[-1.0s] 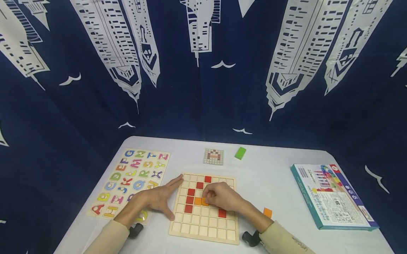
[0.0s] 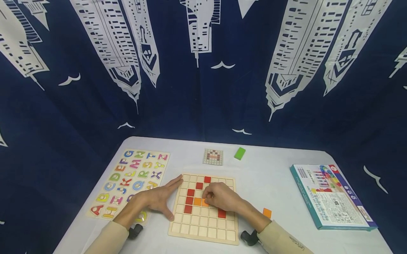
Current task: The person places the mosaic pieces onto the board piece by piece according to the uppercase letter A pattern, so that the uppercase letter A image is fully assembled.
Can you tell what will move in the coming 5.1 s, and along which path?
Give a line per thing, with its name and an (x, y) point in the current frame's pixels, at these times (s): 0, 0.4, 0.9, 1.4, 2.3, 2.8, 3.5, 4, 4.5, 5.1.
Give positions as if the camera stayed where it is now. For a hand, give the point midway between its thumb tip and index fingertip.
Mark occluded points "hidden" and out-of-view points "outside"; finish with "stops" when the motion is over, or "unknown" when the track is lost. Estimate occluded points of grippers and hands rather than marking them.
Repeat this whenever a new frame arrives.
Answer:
orange square mosaic tile: (267, 213) (267, 213) (267, 213) (267, 213) (267, 213) (264, 210) (261, 206) (251, 204) (229, 201) hidden
right hand: (208, 201) (208, 200) (211, 199) (236, 196) (268, 213) (267, 211) (263, 207) (252, 203) (233, 198) unknown

